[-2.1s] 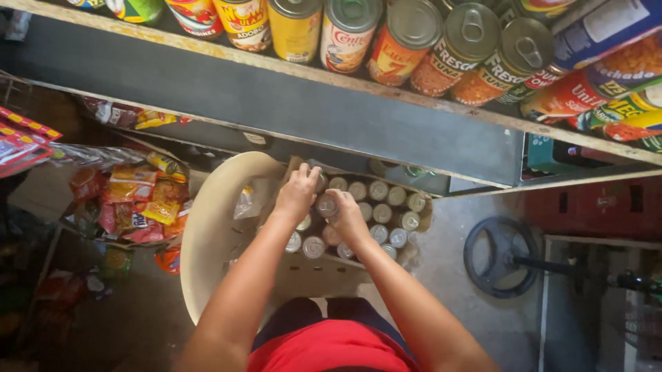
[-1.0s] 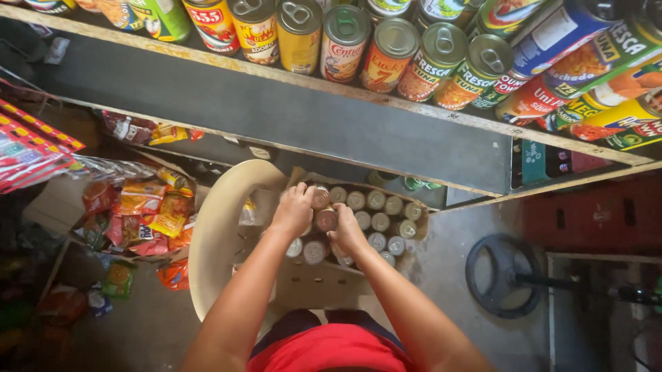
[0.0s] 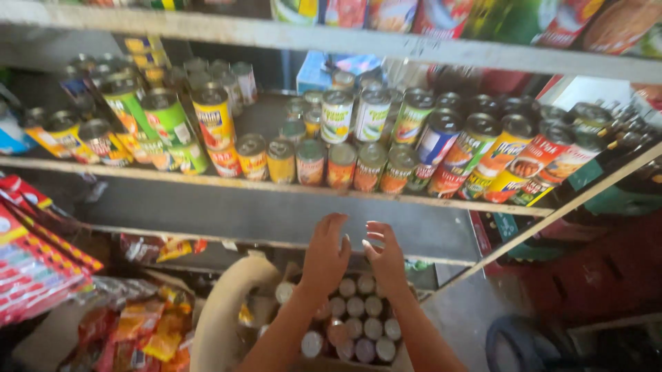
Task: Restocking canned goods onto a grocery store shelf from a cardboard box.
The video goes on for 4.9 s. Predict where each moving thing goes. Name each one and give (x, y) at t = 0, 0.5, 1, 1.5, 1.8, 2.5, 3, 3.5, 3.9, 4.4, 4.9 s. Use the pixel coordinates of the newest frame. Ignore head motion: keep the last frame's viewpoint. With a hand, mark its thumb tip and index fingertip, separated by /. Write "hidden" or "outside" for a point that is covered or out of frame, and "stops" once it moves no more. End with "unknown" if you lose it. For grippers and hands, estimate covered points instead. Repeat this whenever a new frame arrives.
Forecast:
white and green Young's Town can: (336, 116) (336, 116) (336, 116) (337, 104) (338, 103) (341, 107) (359, 137) (382, 187) (390, 215) (370, 232) (341, 264)
left hand: (345, 239)/(344, 216) (348, 184)/(345, 154) (338, 121)/(309, 83) (331, 105)/(317, 85) (330, 104)/(320, 87) (336, 119)/(323, 96) (353, 153)/(337, 130) (381, 201)/(358, 178) (390, 231)/(371, 206) (378, 254)/(363, 233) (346, 287)/(338, 272)
right hand: (365, 244)/(370, 225) (374, 188)/(375, 165) (351, 141)/(357, 108) (338, 132)/(352, 102) (337, 128)/(354, 103) (341, 137)/(352, 110) (345, 164)/(365, 133) (366, 209)/(389, 180) (380, 236)/(399, 209) (370, 253)/(382, 231) (345, 283)/(350, 264)

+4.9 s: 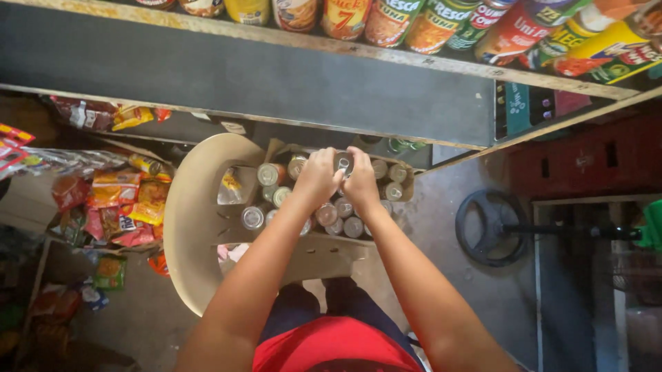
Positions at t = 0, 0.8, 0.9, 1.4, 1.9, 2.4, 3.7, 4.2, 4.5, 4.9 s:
white and green Young's Town can: (343, 163) (327, 185) (327, 187) (355, 198) stops
left hand: (343, 173)/(334, 155) (316, 200)/(319, 179) (315, 203)/(318, 178) (338, 179)/(336, 142) (379, 114)/(394, 72) outside outside outside outside (469, 34)/outside
right hand: (343, 168)/(351, 147) (329, 200)/(334, 171) (329, 202)/(335, 173) (342, 179)/(358, 151) (401, 109)/(424, 79) (451, 25)/outside outside outside outside (470, 22)/outside

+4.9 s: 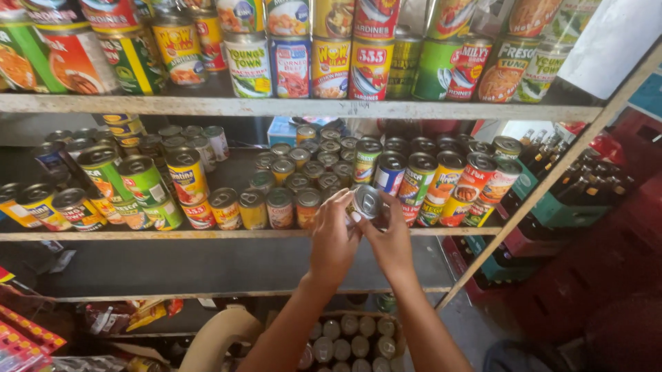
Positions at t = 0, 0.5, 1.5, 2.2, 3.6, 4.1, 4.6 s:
white and green Young's Town can: (366, 203) (385, 246) (350, 351) (340, 354) hidden hidden hidden
left hand: (356, 222)/(349, 192) (383, 265)/(374, 231) (335, 369)/(337, 348) (329, 364)/(325, 346) (388, 197)/(386, 160) (380, 195)/(386, 166) (387, 192)/(388, 170)
right hand: (360, 217)/(376, 192) (382, 260)/(399, 237) (344, 360)/(355, 340) (342, 370)/(346, 336) (392, 203)/(412, 166) (388, 203)/(402, 166) (391, 198)/(400, 174)

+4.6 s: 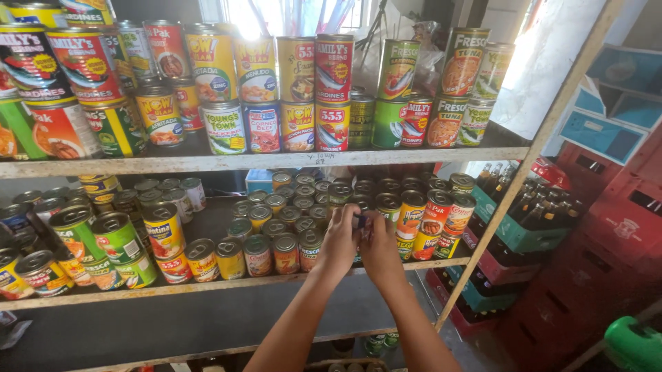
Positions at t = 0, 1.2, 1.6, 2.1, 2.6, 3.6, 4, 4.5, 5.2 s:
blue can with white panel: (362, 224) (355, 207) (334, 243) (325, 308) (345, 362) outside outside hidden hidden
left hand: (358, 231)/(357, 211) (364, 222)/(344, 188) (344, 255)/(319, 224) (335, 320)/(312, 291) (351, 371)/(335, 344) outside outside outside/(315, 366) (171, 275)/(142, 251)
right hand: (362, 237)/(368, 213) (359, 238)/(374, 203) (334, 263)/(349, 228) (322, 330)/(333, 291) outside/(347, 349) outside/(355, 367) outside outside/(336, 356) (197, 304)/(190, 269)

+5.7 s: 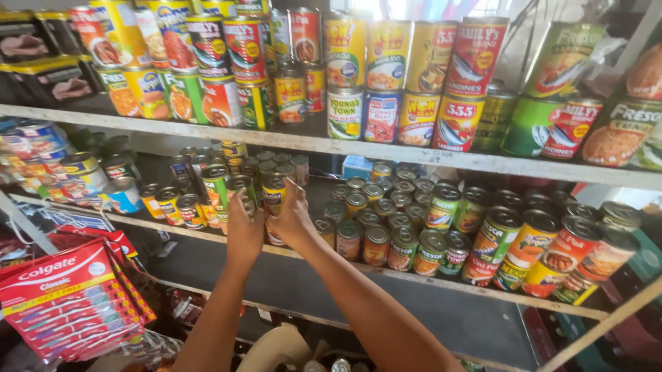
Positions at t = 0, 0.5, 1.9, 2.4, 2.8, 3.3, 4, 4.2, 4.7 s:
yellow Argentina can: (274, 194) (273, 194) (310, 226) (364, 276) (406, 317) (437, 367) outside outside outside
left hand: (261, 208)/(240, 188) (265, 197)/(253, 181) (306, 242)/(294, 225) (360, 293)/(349, 273) (403, 334)/(393, 313) outside/(424, 361) outside outside outside
right hand: (267, 215)/(287, 178) (265, 207)/(289, 175) (310, 242)/(322, 222) (364, 292)/(375, 271) (406, 331)/(416, 311) outside/(443, 356) outside outside outside

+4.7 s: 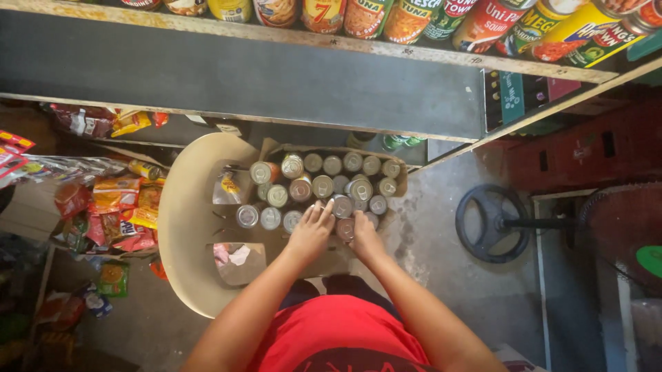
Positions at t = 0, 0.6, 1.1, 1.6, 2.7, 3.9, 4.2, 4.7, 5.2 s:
green can with barcode: outside outside outside outside outside (298, 89) (355, 117) (365, 151) (318, 162)
left hand: (327, 233)/(330, 213) (323, 231)/(330, 206) (275, 155)/(265, 115) (46, 33)/outside outside (276, 129)/(261, 84) (337, 142)/(332, 107) (356, 170)/(359, 127) (319, 171)/(319, 146)
right hand: (344, 237)/(355, 209) (361, 239)/(367, 216) (316, 155)/(319, 129) (128, 45)/outside outside (293, 104)/(313, 70) (349, 134)/(369, 95) (355, 165)/(366, 131) (353, 192)/(365, 166)

